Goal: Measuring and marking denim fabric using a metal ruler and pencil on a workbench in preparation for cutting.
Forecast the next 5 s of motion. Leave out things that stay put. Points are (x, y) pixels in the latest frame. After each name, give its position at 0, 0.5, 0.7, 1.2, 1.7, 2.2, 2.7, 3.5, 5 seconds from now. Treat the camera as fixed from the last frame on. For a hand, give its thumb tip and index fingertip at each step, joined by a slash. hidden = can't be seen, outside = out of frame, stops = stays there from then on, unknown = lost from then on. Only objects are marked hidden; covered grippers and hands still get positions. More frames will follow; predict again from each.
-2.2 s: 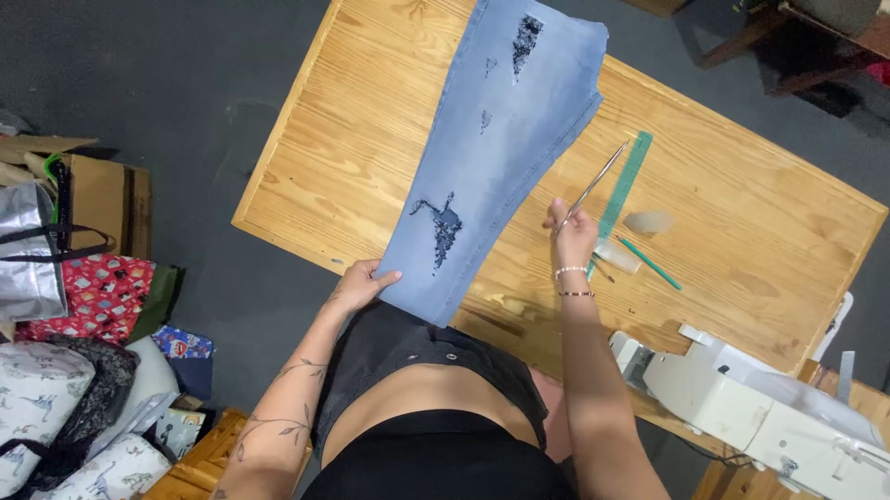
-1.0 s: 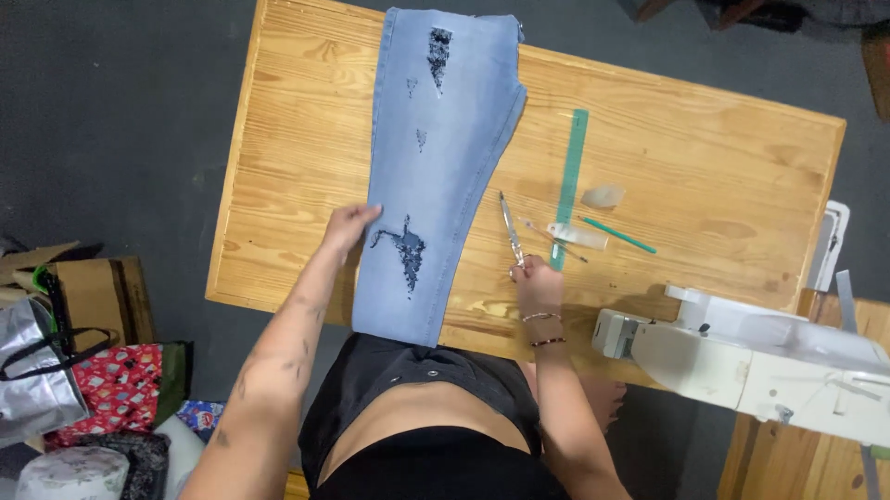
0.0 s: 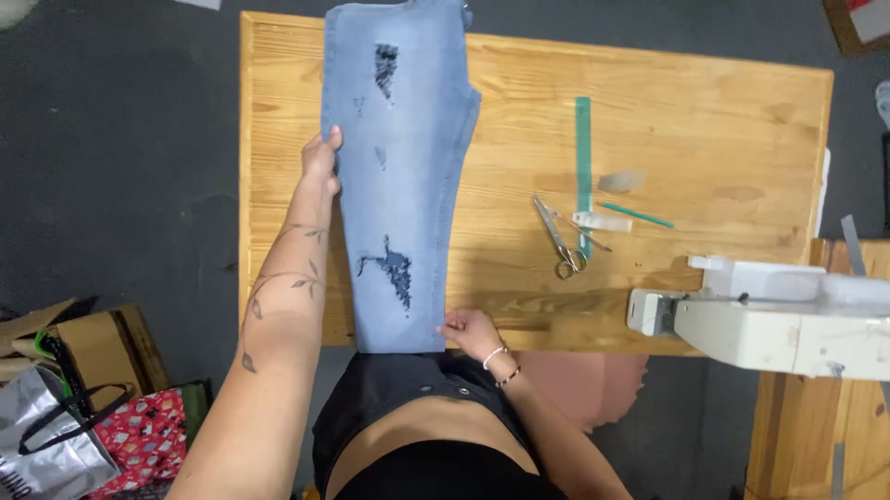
light blue ripped jeans: (399, 187) (326, 208) (324, 215) (378, 225) (388, 220) (414, 230) (432, 238) (424, 248) (454, 209)
metal scissors: (558, 240) (558, 240) (558, 240) (558, 240) (558, 240) (558, 240) (558, 240) (598, 239) (646, 189)
green plastic ruler: (584, 176) (584, 176) (584, 176) (584, 176) (584, 176) (584, 176) (584, 176) (593, 170) (627, 134)
green pencil: (637, 215) (637, 215) (637, 215) (637, 215) (637, 215) (637, 215) (637, 215) (657, 212) (678, 172)
curled translucent plastic piece: (619, 182) (619, 182) (619, 182) (619, 182) (619, 182) (619, 182) (619, 182) (632, 182) (661, 131)
flat translucent plastic sleeve: (602, 222) (602, 222) (602, 222) (602, 222) (602, 222) (602, 222) (602, 222) (631, 212) (680, 163)
left hand: (341, 124)/(340, 125) (258, 181)/(256, 183) (246, 195)/(246, 199) (282, 242)/(285, 245) (362, 251)/(345, 226) (370, 251)/(355, 222) (492, 217)/(495, 212) (590, 240)/(608, 229) (632, 194)/(642, 188)
right hand: (439, 331)/(445, 323) (392, 358)/(404, 340) (419, 349)/(430, 336) (508, 252)/(507, 237) (513, 257)/(531, 246) (564, 324)/(583, 312) (602, 318)/(614, 312) (600, 332)/(608, 312) (624, 213)/(648, 205)

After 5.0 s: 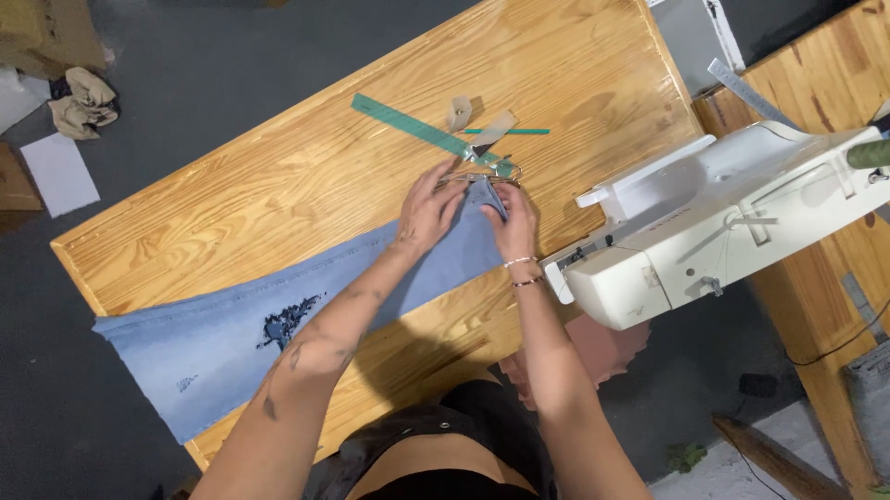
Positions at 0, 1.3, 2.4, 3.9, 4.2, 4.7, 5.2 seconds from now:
left hand: (463, 193)/(469, 181) (259, 355)/(235, 339) (302, 375)/(254, 344) (251, 341)/(204, 327) (350, 320)/(313, 298) (396, 373)/(381, 335) (432, 405)/(422, 364)
right hand: (480, 204)/(495, 184) (489, 228)/(508, 221) (510, 210)/(513, 213) (446, 242)/(464, 203) (445, 242)/(465, 203) (412, 299)/(425, 270) (425, 367)/(424, 354)

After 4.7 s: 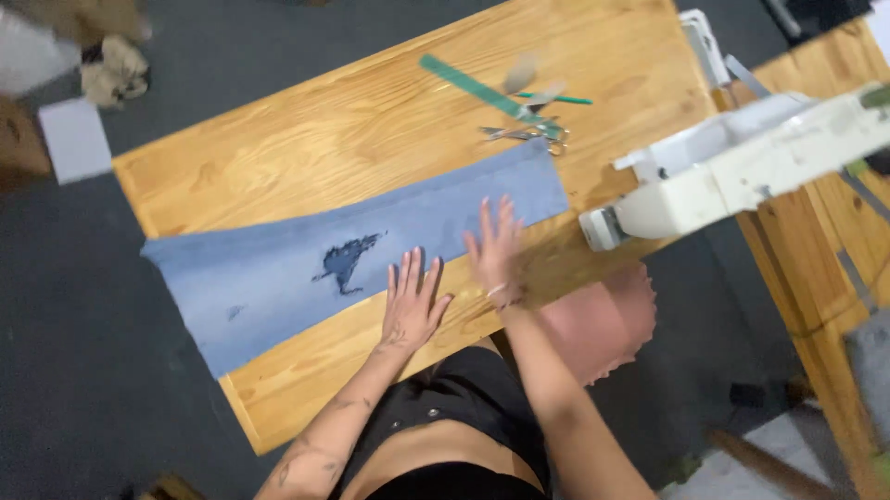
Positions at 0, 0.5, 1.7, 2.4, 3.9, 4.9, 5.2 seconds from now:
steel ruler: hidden hidden (887, 299) (887, 299) outside outside outside
folded gray jeans: (887, 364) (887, 364) (887, 364) outside outside stops
left hand: (451, 297)/(439, 259) (479, 336)/(467, 301) outside outside outside outside outside
right hand: (466, 232)/(484, 201) (471, 302)/(468, 293) outside outside outside outside outside/(698, 496)

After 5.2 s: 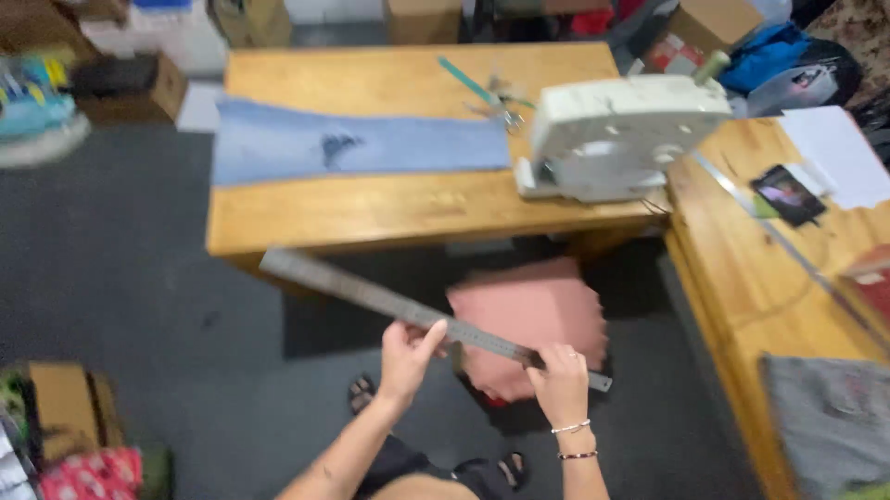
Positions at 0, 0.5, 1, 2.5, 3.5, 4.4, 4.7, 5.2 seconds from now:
steel ruler: (438, 324) (347, 133) (366, 150) (387, 132) stops
left hand: (444, 324)/(441, 327) (306, 173)/(310, 165) (386, 133)/(386, 130) (350, 169)/(336, 147) (291, 141)/(280, 129) (312, 149)/(306, 136) (314, 152)/(311, 139) (321, 163)/(310, 147)
right hand: (532, 370)/(533, 355) (310, 239)/(312, 234) (434, 132)/(435, 143) (449, 120)/(447, 133) (451, 138)/(464, 146) (447, 132)/(452, 139) stops

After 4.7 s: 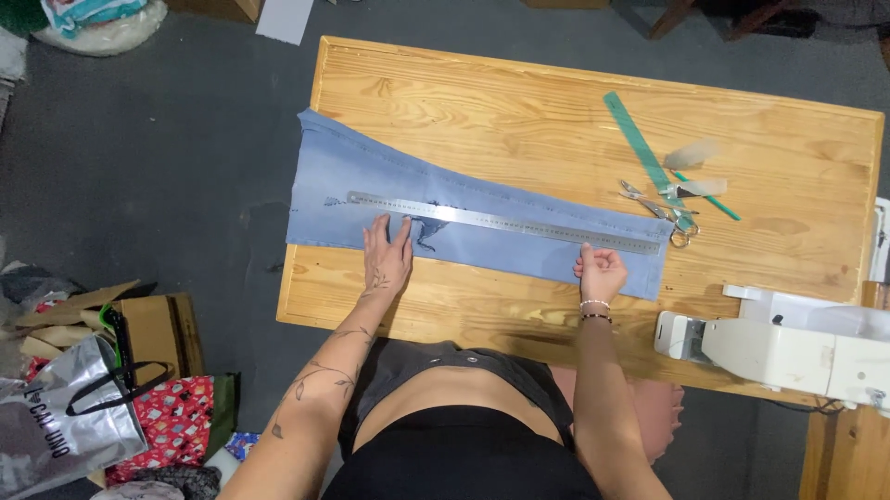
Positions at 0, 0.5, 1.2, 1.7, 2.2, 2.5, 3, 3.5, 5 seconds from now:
right hand: (584, 245)/(588, 253) (585, 246)/(588, 255) (575, 244)/(580, 229) (580, 252)/(584, 239) (586, 252)/(585, 240) (586, 253)/(584, 241) (585, 254)/(584, 242) (584, 255)/(584, 241) (558, 266)/(571, 243)

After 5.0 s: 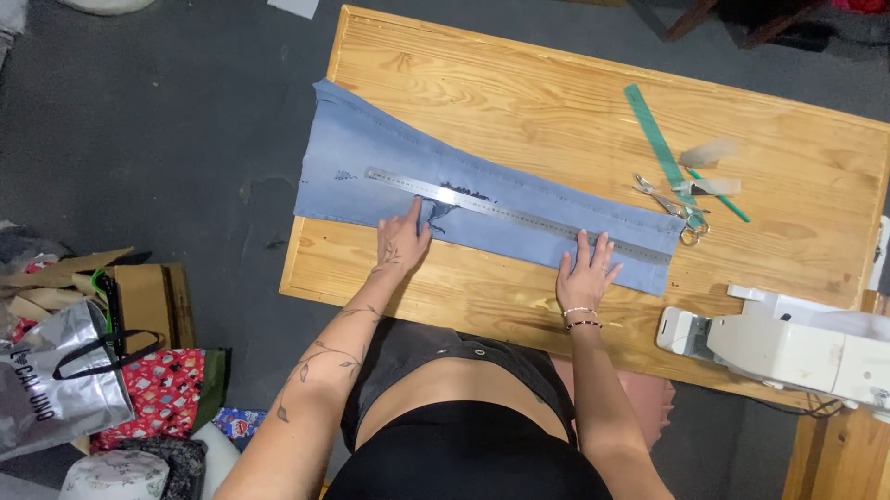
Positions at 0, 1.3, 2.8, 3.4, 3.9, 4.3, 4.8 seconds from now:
steel ruler: (512, 214) (494, 207) (504, 217) (507, 242) (516, 243) stops
white marking pencil: (687, 206) (683, 205) (543, 230) (541, 252) (603, 273) stops
left hand: (426, 227)/(418, 201) (439, 246)/(446, 242) (401, 192)/(404, 181) (395, 214)/(398, 202) (388, 209)/(399, 199) stops
right hand: (566, 254)/(581, 232) (647, 192)/(648, 188) (526, 228)/(522, 216) (520, 251)/(518, 238) (569, 260)/(588, 245) stops

